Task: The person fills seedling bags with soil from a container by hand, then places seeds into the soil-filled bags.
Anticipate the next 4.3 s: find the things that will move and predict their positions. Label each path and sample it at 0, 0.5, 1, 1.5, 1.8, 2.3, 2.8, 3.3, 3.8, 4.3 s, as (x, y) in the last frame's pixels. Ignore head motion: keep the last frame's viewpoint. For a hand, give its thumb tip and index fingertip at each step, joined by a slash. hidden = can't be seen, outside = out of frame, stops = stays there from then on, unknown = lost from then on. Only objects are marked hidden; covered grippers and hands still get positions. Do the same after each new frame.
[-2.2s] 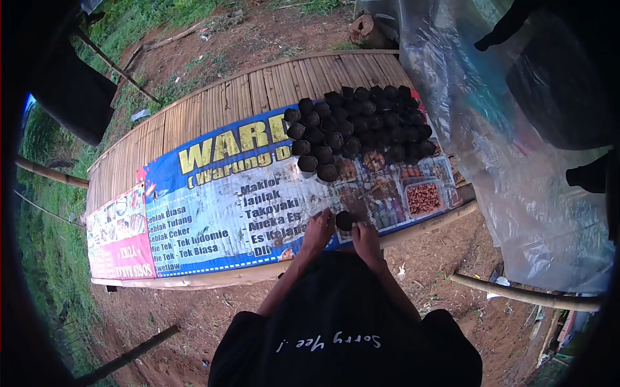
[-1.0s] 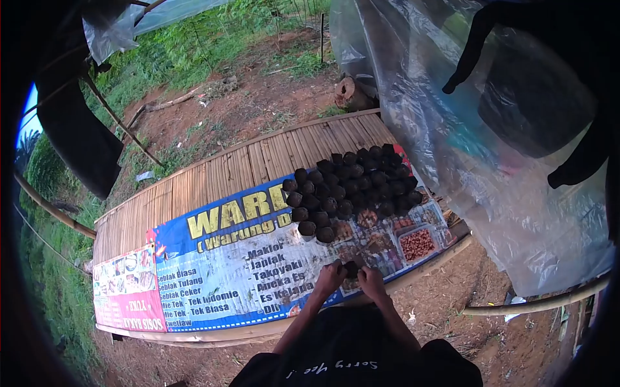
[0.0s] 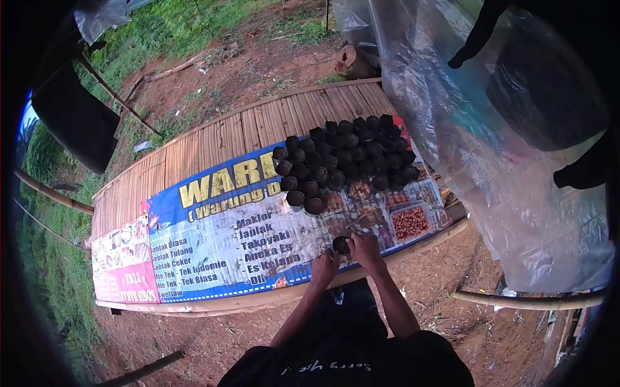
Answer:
left hand: (338, 253)/(332, 255) (335, 248)/(331, 252) (333, 248)/(330, 250) (338, 246)/(335, 247) (338, 246)/(334, 246) (338, 248)/(334, 249) (335, 238)/(331, 240) (336, 244)/(330, 249) (334, 242)/(331, 244) (333, 235)/(330, 236)

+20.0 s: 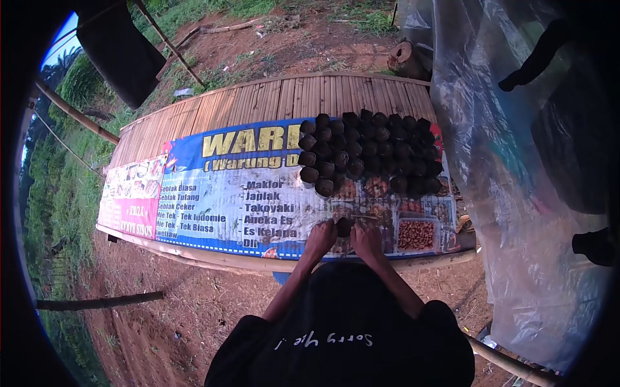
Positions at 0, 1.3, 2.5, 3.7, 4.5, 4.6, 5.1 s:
black soil-filled seedling bag: (344, 227) (345, 225) (341, 231) (341, 228) (344, 233) (344, 234) (308, 225)
left hand: (334, 226)/(331, 228) (336, 226)/(332, 229) (334, 236)/(328, 238) (334, 231)/(329, 233) (325, 238)/(325, 227) (332, 242)/(330, 227) (299, 232)/(298, 216)
right hand: (352, 227)/(356, 226) (353, 224)/(359, 223) (349, 227)/(355, 227) (351, 226)/(355, 226) (354, 238)/(358, 226) (350, 244)/(352, 222) (306, 235)/(313, 215)

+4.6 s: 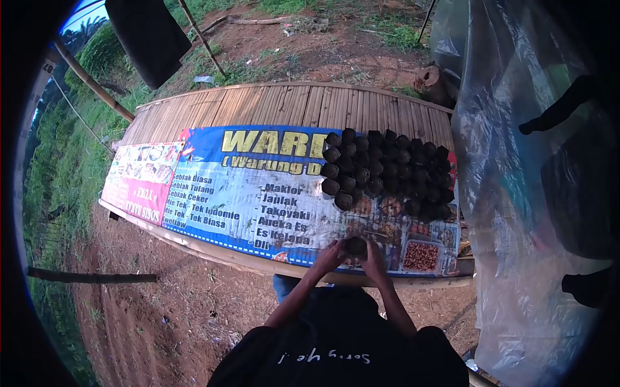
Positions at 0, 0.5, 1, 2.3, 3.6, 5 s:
black soil-filled seedling bag: (356, 248) (323, 235) (267, 166) (263, 136) stops
black soil-filled seedling bag: (344, 201) (344, 201) (344, 201) (344, 201) (353, 234) (353, 238)
left hand: (343, 254)/(343, 239) (313, 240)/(314, 225) (261, 174)/(259, 161) (284, 209)/(287, 205) (341, 232)/(340, 234) (347, 249)/(348, 226)
right hand: (360, 257)/(365, 237) (319, 244)/(329, 226) (266, 176)/(274, 162) (340, 227)/(346, 222) (361, 236)/(362, 236) (378, 241)/(379, 232)

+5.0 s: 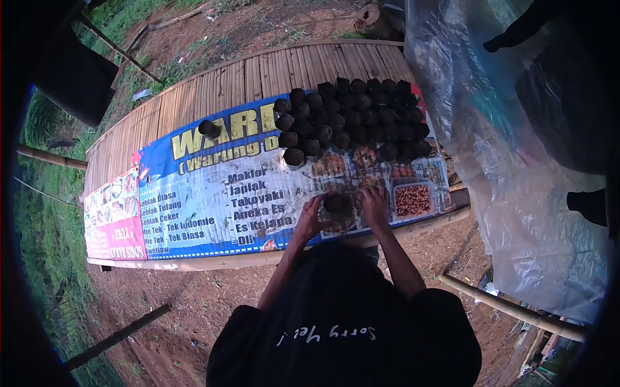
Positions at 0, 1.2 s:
thin wooden stick: (362, 190) (346, 207)
right hand: (363, 197)/(360, 188) (343, 210)/(343, 204)

